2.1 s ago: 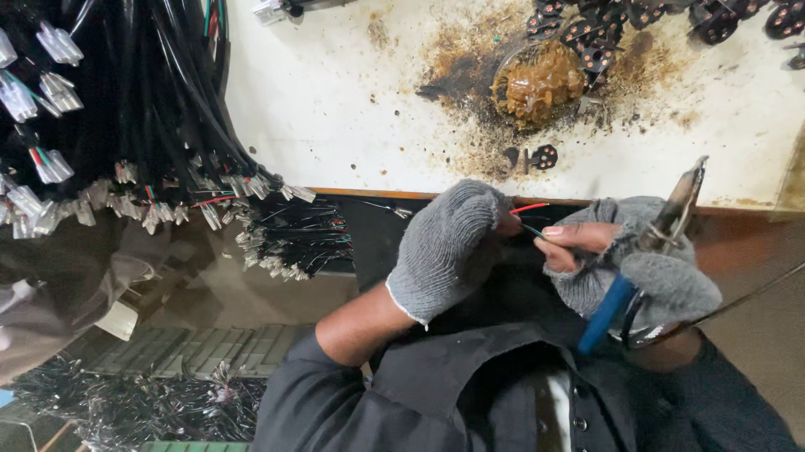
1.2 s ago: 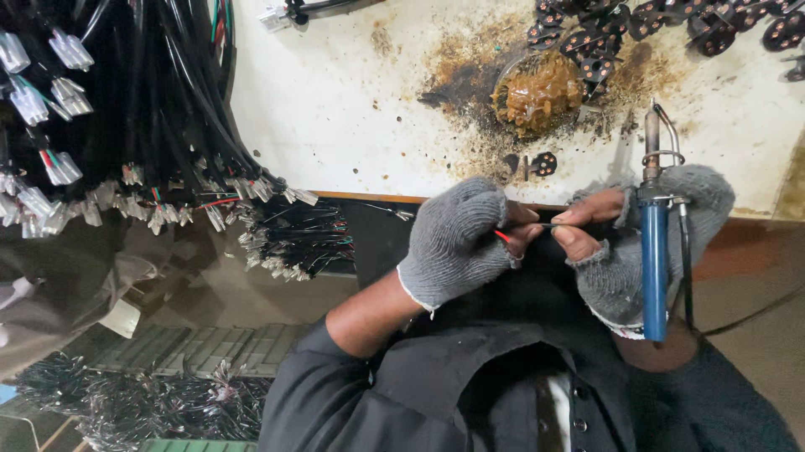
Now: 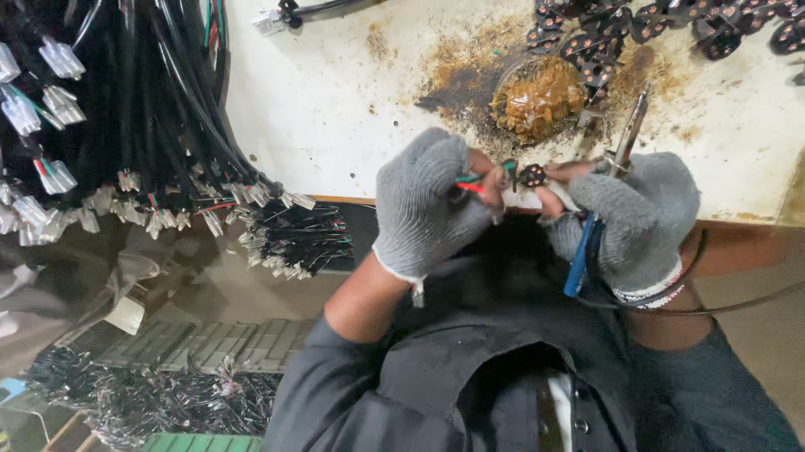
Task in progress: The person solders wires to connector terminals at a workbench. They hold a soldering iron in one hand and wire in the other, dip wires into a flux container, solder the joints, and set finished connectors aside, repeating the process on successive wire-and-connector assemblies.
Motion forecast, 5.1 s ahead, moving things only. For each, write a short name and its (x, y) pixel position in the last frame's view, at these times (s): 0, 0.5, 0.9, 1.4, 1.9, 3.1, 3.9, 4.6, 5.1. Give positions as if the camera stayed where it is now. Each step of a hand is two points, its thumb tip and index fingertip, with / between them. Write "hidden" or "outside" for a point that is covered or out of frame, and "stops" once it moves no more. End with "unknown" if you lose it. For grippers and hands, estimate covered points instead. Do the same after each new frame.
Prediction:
blue-handled soldering iron: (601, 201) (645, 210) (605, 249) (599, 268) (595, 266) (632, 251) (626, 217) (639, 240) (648, 252)
black cable with coloured wires and clear plug: (465, 186) (501, 206) (507, 211) (511, 214) (512, 214) (512, 212) (515, 212) (522, 227) (510, 240)
black terminal disc with copper contacts: (532, 176) (532, 179) (532, 179) (531, 180) (532, 180) (533, 180) (534, 186) (543, 207) (521, 192)
left hand: (504, 180)/(486, 179) (526, 200)/(508, 189) (521, 205)/(507, 191) (522, 232)/(507, 193) (524, 234)/(508, 193) (521, 218)/(509, 191) (521, 215)/(516, 184) (520, 242)/(511, 217) (523, 267)/(516, 251)
right hand: (543, 189)/(559, 186) (564, 233)/(598, 198) (562, 268)/(585, 224) (567, 257)/(567, 234) (560, 257)/(568, 241) (593, 234)/(600, 236) (534, 217)/(541, 205) (546, 234)/(553, 226) (556, 273)/(558, 255)

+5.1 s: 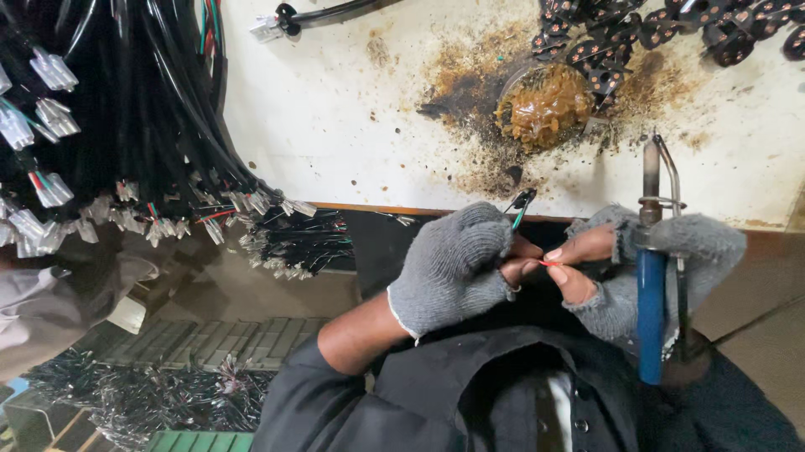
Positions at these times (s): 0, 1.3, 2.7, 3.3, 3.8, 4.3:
blue-handled soldering iron: (652, 257) (649, 259) (596, 220) (605, 277) (591, 281) (609, 281)
black cable with coloured wires and clear plug: (513, 245) (495, 259) (520, 198) stops
black terminal disc with copper contacts: (525, 198) (543, 229) (527, 190) stops
left hand: (527, 273)/(519, 258) (520, 289)/(509, 281) (508, 213)/(508, 201) (517, 209)/(512, 195) (518, 210)/(516, 197) (525, 201)/(516, 194)
right hand: (559, 277)/(561, 259) (567, 247)/(562, 218) (547, 210)/(552, 199) (564, 278)/(576, 251) (570, 269)/(568, 253) (582, 261)/(568, 244)

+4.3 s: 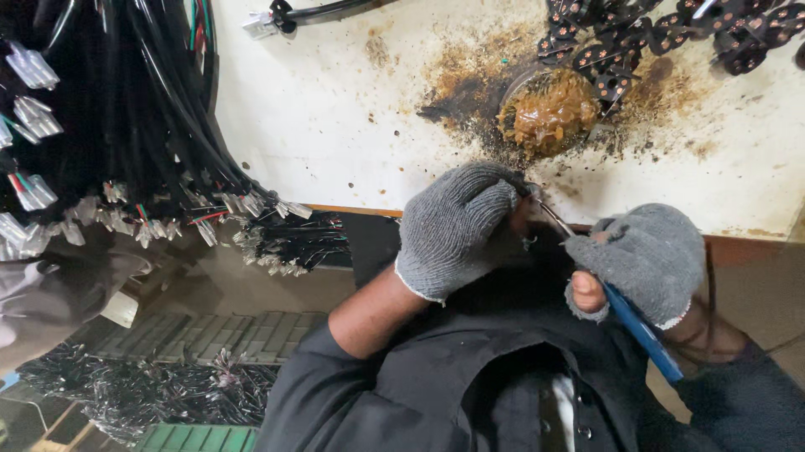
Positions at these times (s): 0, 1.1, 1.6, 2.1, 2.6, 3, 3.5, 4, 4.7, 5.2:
blue-handled soldering iron: (606, 286) (629, 276) (804, 127) (765, 192) (703, 173) (671, 217) (654, 198) (614, 224) (632, 219) (644, 207)
black cable with coloured wires and clear plug: (519, 203) (519, 190) (521, 182) (522, 185) (522, 184) (526, 186) (479, 236) (512, 5) (382, 44) (382, 44)
black terminal disc with copper contacts: (528, 190) (531, 190) (532, 188) (533, 190) (533, 189) (534, 189) (555, 220) hidden hidden hidden
black terminal disc with copper contacts: hidden hidden hidden (648, 167) (613, 151) (585, 193) (604, 176) (577, 178) (577, 174) (583, 176)
left hand: (524, 206)/(515, 199) (518, 203)/(513, 193) (522, 194)/(514, 193) (520, 207)/(513, 203) (519, 212)/(511, 204) (524, 204)/(517, 199) (464, 261)/(466, 226) (497, 73)/(499, 1) (404, 254)/(390, 256) (351, 203)/(360, 210)
right hand: (580, 265)/(566, 248) (582, 277)/(607, 258) (722, 84)/(781, 56) (676, 167)/(736, 150) (617, 171)/(693, 139) (595, 197)/(614, 181) (606, 185)/(618, 181) (582, 214)/(575, 214) (570, 198)/(588, 216) (563, 197)/(595, 195)

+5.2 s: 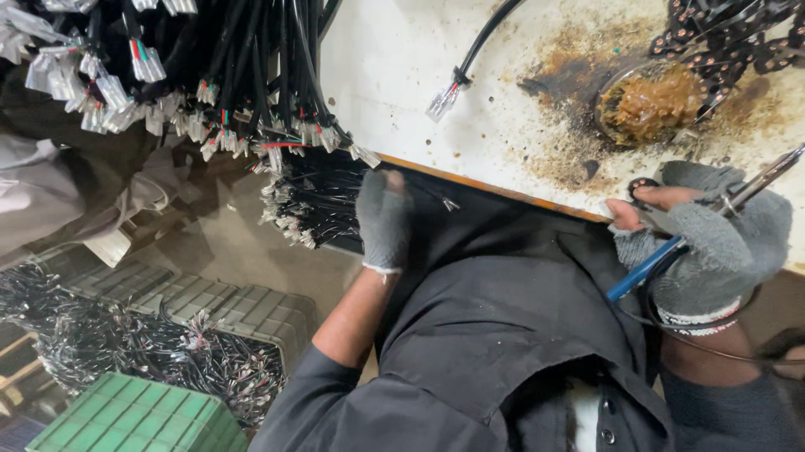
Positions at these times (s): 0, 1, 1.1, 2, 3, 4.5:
blue-handled soldering iron: (698, 229) (693, 280) (696, 284) (691, 300) (679, 277) (680, 217)
black terminal disc with copper contacts: (643, 190) (600, 202) (600, 202) (600, 202) (600, 202) (594, 172)
black cable with coloured wires and clear plug: hidden (549, 261) (548, 265) (534, 261) (536, 247) (555, 142)
left hand: (397, 178)/(401, 189) (551, 294)/(551, 246) (567, 283)/(561, 253) (564, 288)/(580, 262) (566, 264)/(556, 250) (594, 146)/(567, 140)
right hand: (617, 207)/(649, 211) (592, 268)/(601, 258) (593, 269)/(604, 258) (586, 290)/(595, 279) (583, 268)/(594, 262) (588, 197)/(625, 180)

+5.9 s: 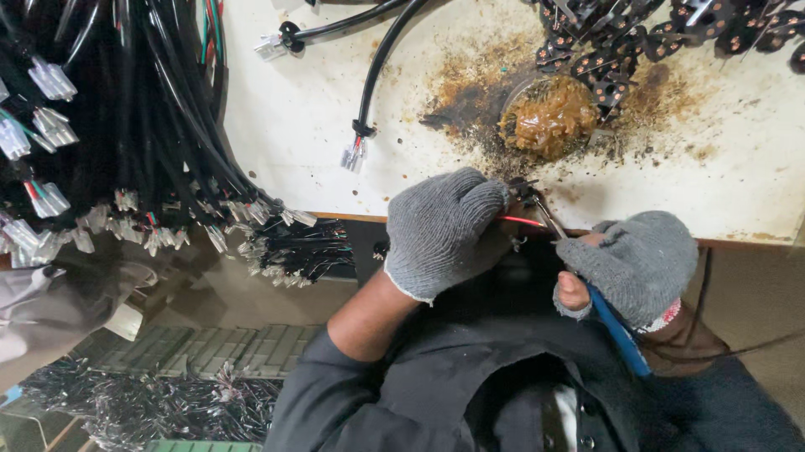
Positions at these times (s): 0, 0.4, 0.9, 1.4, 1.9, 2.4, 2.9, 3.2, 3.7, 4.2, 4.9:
blue-handled soldering iron: (587, 281) (583, 282) (589, 284) (580, 285) (580, 284) (620, 233) (618, 227) (626, 216) (630, 246) (682, 209) (663, 216)
black terminal disc with copper contacts: (521, 191) (523, 189) (523, 189) (522, 191) (522, 189) (526, 191) (527, 191) (528, 187) (510, 188) (452, 63) (465, 65)
black cable with coloured wires and clear plug: (503, 218) (511, 219) (508, 218) (511, 222) (508, 219) (506, 212) (512, 212) (512, 210) (501, 229) (436, 129) (447, 132)
left hand: (507, 233)/(494, 211) (508, 230)/(508, 200) (516, 231)/(504, 201) (512, 242)/(505, 206) (509, 227)/(500, 205) (520, 222)/(505, 207) (515, 221)/(504, 203) (517, 214)/(504, 198) (525, 259)/(512, 252) (482, 131)/(465, 130) (494, 131)/(474, 133)
right hand: (561, 275)/(562, 254) (560, 272)/(571, 273) (560, 283)/(564, 266) (550, 266)/(564, 292) (557, 267)/(566, 258) (559, 223)/(562, 207) (537, 228)/(560, 207) (536, 216)/(558, 213) (548, 232)/(566, 228) (585, 189)/(611, 192) (571, 193)/(652, 193)

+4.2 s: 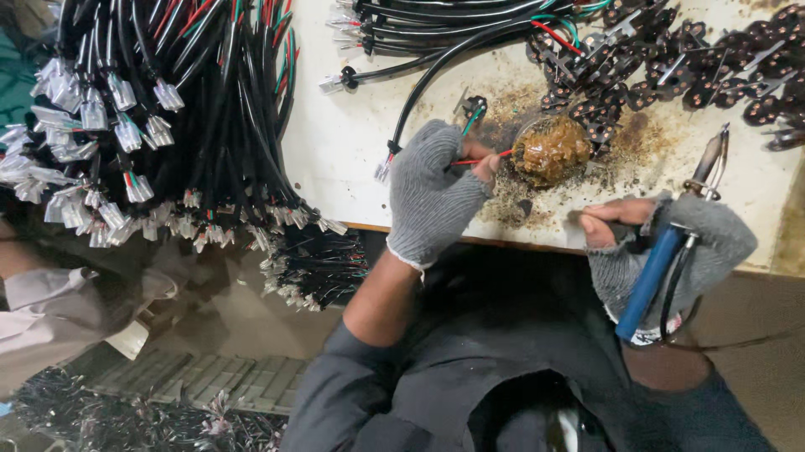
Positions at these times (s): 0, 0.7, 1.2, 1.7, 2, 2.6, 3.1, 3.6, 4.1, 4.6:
blue-handled soldering iron: (670, 239) (652, 242) (636, 270) (580, 255) (588, 250) (588, 257) (594, 310) (581, 306) (590, 313) (585, 316)
black terminal disc with copper contacts: (474, 107) (484, 108) (543, 237) (540, 234) (535, 226) stops
black cable with coloured wires and clear plug: (458, 158) (467, 161) (494, 265) (518, 240) (519, 231) (518, 227) (514, 229) stops
left hand: (496, 162)/(482, 161) (507, 162)/(490, 163) (523, 295)/(511, 285) (521, 264)/(511, 251) (523, 236)/(515, 233) (520, 237)/(510, 225) (521, 236)/(508, 224) (522, 237)/(508, 222) (521, 239)/(513, 225) (520, 245)/(515, 223)
right hand: (585, 218)/(608, 222) (573, 221)/(642, 221) (547, 271)/(566, 231) (542, 238)/(545, 229) (544, 234)/(549, 226) (540, 254)/(551, 226) (566, 291)/(567, 279) (559, 299)/(561, 286) (570, 296)/(559, 280) (562, 303)/(552, 280)

